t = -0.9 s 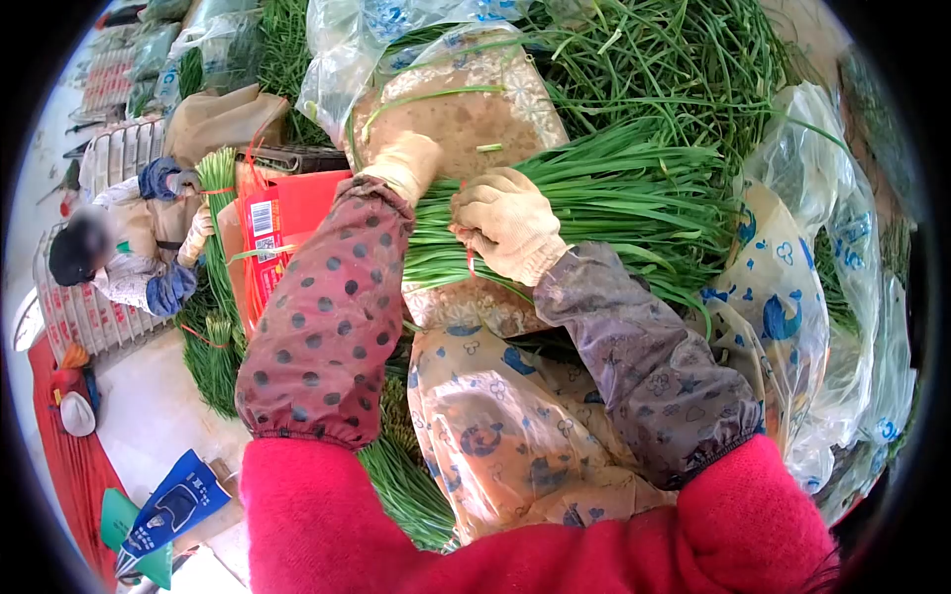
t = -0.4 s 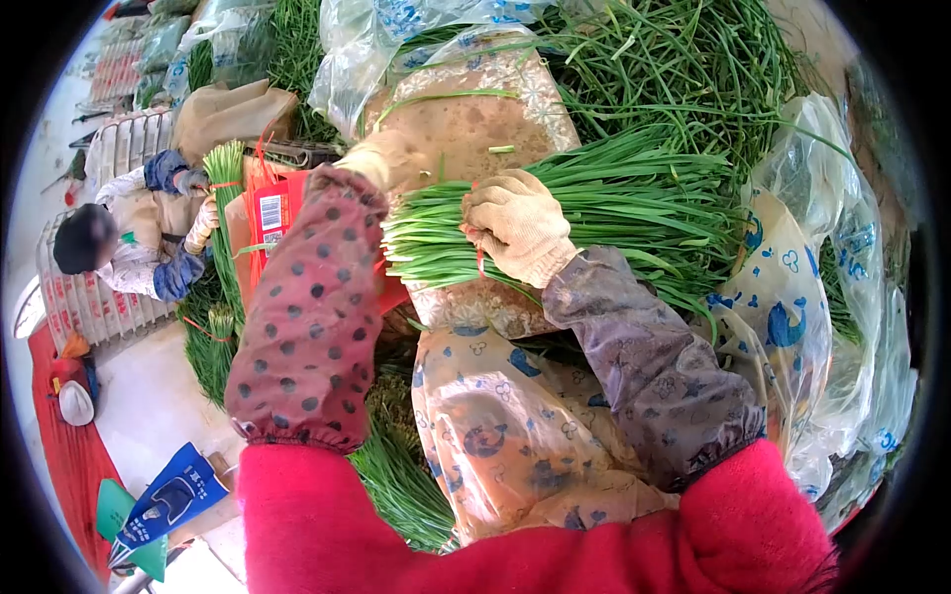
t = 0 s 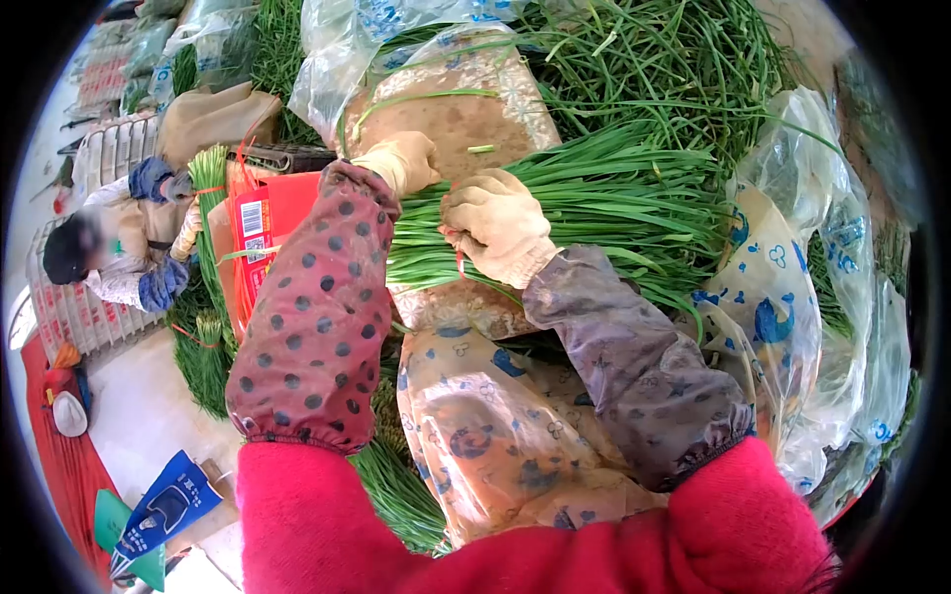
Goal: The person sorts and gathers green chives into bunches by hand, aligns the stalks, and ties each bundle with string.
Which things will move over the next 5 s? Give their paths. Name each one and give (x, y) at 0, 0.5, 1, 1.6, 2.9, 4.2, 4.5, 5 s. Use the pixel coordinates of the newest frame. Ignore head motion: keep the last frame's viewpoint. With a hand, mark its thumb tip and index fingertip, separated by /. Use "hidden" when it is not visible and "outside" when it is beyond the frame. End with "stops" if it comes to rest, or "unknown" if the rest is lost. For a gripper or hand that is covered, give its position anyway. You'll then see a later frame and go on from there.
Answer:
left hand: (439, 179)/(434, 174) (464, 155)/(462, 154) (408, 55)/(419, 39) (389, 202)/(377, 184) (439, 182)/(433, 174) (431, 201)/(441, 188) (488, 148)/(503, 127) (416, 214)/(395, 169)

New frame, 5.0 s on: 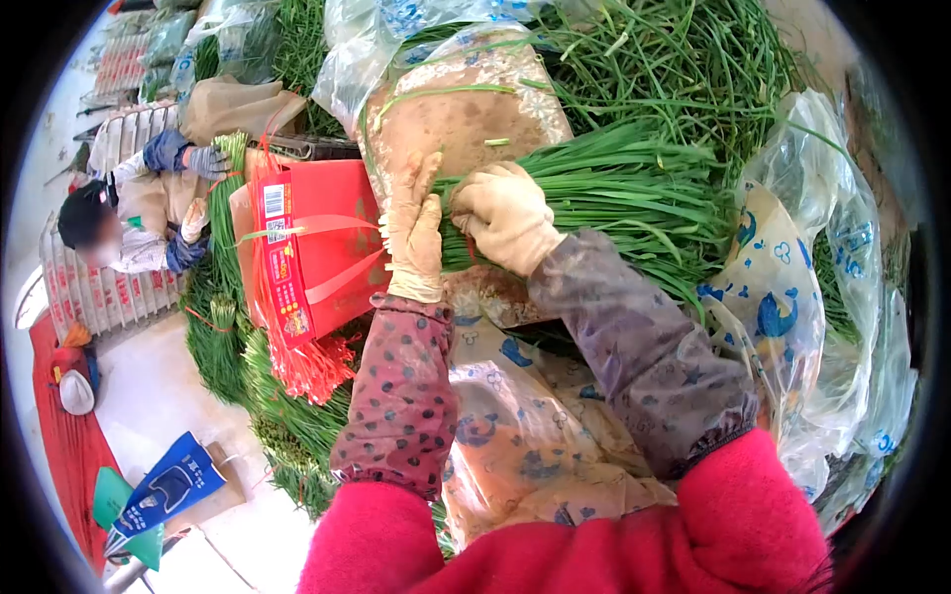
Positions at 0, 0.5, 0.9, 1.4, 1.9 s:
bunch of green chives with red string: (565, 200) (563, 188) (566, 181) (530, 218) (477, 241)
left hand: (432, 201)/(413, 158) (470, 234)/(473, 197) (478, 220)/(468, 192) (484, 224)/(477, 219) (484, 261)/(484, 254)
right hand: (461, 221)/(461, 213) (457, 192)/(459, 186) (450, 223)/(448, 181) (618, 229)/(603, 163) (328, 272)/(356, 233)

